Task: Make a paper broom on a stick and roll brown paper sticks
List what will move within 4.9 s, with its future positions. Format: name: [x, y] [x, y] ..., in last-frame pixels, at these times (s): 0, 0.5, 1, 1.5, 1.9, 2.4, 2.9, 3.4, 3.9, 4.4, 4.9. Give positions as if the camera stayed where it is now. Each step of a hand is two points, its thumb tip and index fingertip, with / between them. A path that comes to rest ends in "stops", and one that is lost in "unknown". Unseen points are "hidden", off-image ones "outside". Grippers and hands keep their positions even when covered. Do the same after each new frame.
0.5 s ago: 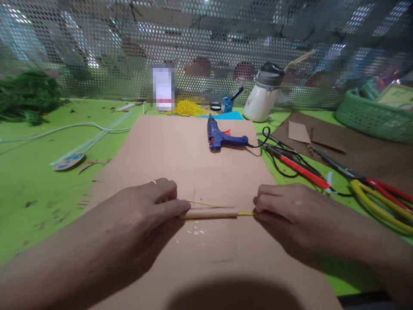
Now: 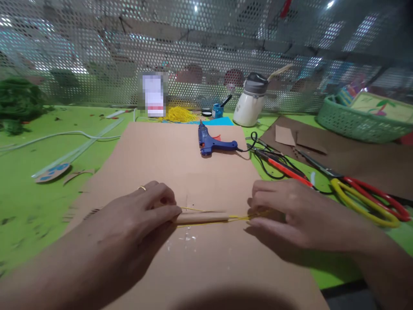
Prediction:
brown paper broom with rolled handle: [180, 223] [184, 223] [184, 220] [187, 220] [186, 222] [188, 222] [178, 222] [180, 223] [185, 226] [189, 223] [184, 224]
small brown paper strip: [206, 241] [206, 241] [202, 240] [205, 242] [206, 234] [204, 229] [202, 210] [204, 214] [204, 216] [207, 218] [209, 217]
yellow string: [237, 218] [231, 223] [273, 213] [272, 212] [229, 220] [229, 219] [221, 221] hidden hidden hidden hidden
right hand: [253, 220]/[260, 223] [237, 225]/[243, 232] [215, 273]/[225, 268] [220, 269]/[228, 269] [222, 271]/[225, 279] [228, 259]/[226, 275] [212, 199]/[215, 208] [209, 196]/[209, 204] [216, 223]/[207, 215] [227, 219]/[229, 223] [226, 218]/[233, 225]

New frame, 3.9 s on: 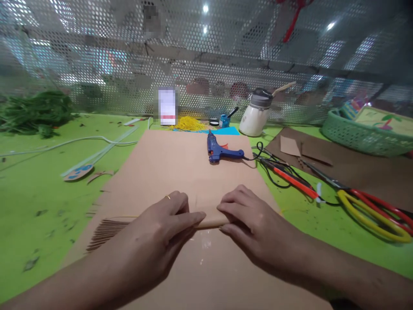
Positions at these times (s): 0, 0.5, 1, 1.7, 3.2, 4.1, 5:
small brown paper strip: [213, 219] [216, 221] [218, 220] [224, 222] [219, 226] stops
left hand: [193, 223]/[201, 232] [194, 224]/[206, 227] [204, 227]/[203, 231] [208, 228]/[221, 218] [203, 233]/[215, 228] [204, 236]/[211, 236] [203, 230]/[211, 232]
right hand: [225, 225]/[216, 217] [236, 222]/[237, 226] [234, 221]/[241, 229] [239, 223]/[244, 233] [266, 227]/[267, 240] [268, 212]/[262, 217] [224, 208]/[217, 213]

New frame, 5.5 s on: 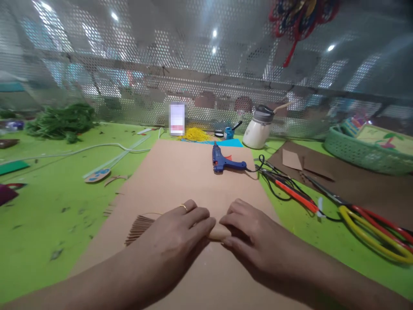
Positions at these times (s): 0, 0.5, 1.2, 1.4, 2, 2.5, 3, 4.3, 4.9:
left hand: [210, 238]/[213, 242] [209, 237]/[209, 246] [213, 235]/[214, 243] [211, 236]/[212, 243] [205, 237]/[209, 236] [209, 233]/[205, 245] [210, 234]/[208, 244] [207, 228]/[204, 238] [205, 227]/[201, 238]
right hand: [227, 241]/[225, 241] [225, 242]/[228, 244] [228, 242]/[232, 244] [228, 245]/[234, 245] [225, 238]/[232, 245] [223, 239]/[232, 247] [229, 243]/[233, 247] [230, 233]/[231, 243] [228, 231]/[228, 242]

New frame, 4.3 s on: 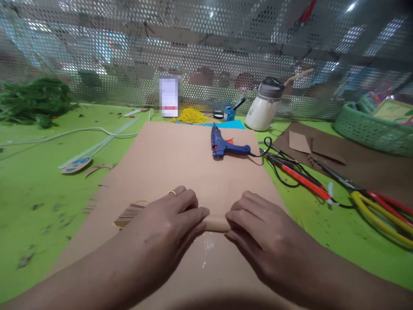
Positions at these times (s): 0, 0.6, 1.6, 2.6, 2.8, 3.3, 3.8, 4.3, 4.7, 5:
brown paper broom with rolled handle: [205, 223] [204, 221] [205, 214] [204, 205] [209, 204] [211, 199] [211, 194] [210, 192] [210, 190] [211, 187]
small brown paper strip: [217, 224] [216, 222] [215, 215] [216, 206] [217, 205] [219, 200] [218, 196] [218, 193] [218, 191] [220, 188]
left hand: [205, 223]/[201, 232] [202, 223]/[198, 234] [204, 213]/[202, 224] [206, 204]/[207, 213] [205, 209]/[207, 218] [209, 212]/[212, 217] [213, 188]/[210, 198] [212, 187]/[207, 200] [210, 186]/[207, 197] [212, 180]/[207, 192]
right hand: [231, 228]/[232, 238] [228, 225]/[229, 235] [232, 219]/[232, 231] [230, 210]/[228, 217] [230, 208]/[229, 217] [228, 204]/[228, 210] [228, 202]/[226, 207] [228, 198]/[225, 202] [229, 197]/[227, 200] [229, 193]/[224, 193]

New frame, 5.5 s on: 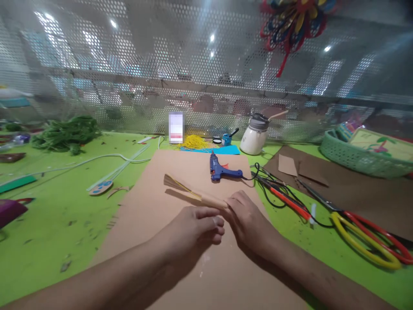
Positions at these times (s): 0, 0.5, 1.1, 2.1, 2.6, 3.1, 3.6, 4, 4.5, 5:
brown paper broom with rolled handle: [206, 200] [194, 184] [191, 184] [209, 204] [204, 202] [207, 203] [204, 201] [199, 194] [202, 196] [203, 195]
small brown paper strip: [217, 203] [209, 194] [199, 194] [211, 205] [208, 205] [211, 210] [206, 208] [203, 204] [206, 205] [208, 204]
yellow string: hidden hidden hidden [220, 263] [219, 261] [222, 264] [217, 258] [218, 257] [219, 255] [222, 254]
left hand: [228, 219]/[229, 221] [212, 193]/[222, 190] [206, 188]/[211, 189] [230, 205]/[226, 206] [220, 201]/[219, 203] [218, 202]/[224, 204] [214, 197]/[216, 200] [213, 195]/[210, 194] [211, 202]/[214, 194] [211, 198]/[217, 193]
right hand: [229, 210]/[226, 217] [229, 215]/[215, 202] [208, 224]/[202, 207] [221, 223]/[215, 206] [219, 214]/[212, 195] [220, 204]/[224, 215] [216, 212]/[205, 209] [207, 221]/[203, 204] [207, 213]/[205, 205] [209, 215]/[207, 203]

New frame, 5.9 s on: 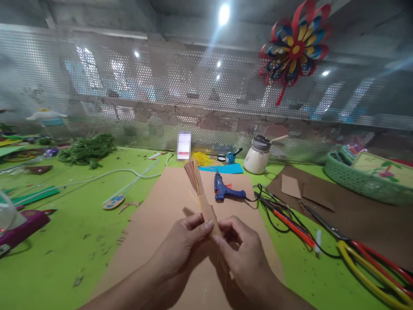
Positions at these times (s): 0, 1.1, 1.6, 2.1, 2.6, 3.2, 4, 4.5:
small brown paper strip: [212, 224] [201, 215] [204, 220] stops
yellow string: [225, 280] [218, 270] [214, 267] [213, 263] stops
blue hot glue gun: [223, 189] [257, 199] [253, 209] [251, 206] [249, 205] stops
left hand: [218, 224]/[222, 221] [208, 211]/[213, 207] [211, 215]/[217, 215] [211, 217]/[217, 211] [210, 216]/[213, 214] [211, 214]/[218, 210] stops
right hand: [211, 235]/[212, 236] [258, 205]/[245, 210] [255, 217]/[246, 226] [254, 214]/[247, 228] [253, 213]/[246, 228] [253, 211]/[247, 228] [253, 213]/[252, 233] [252, 210]/[249, 229]

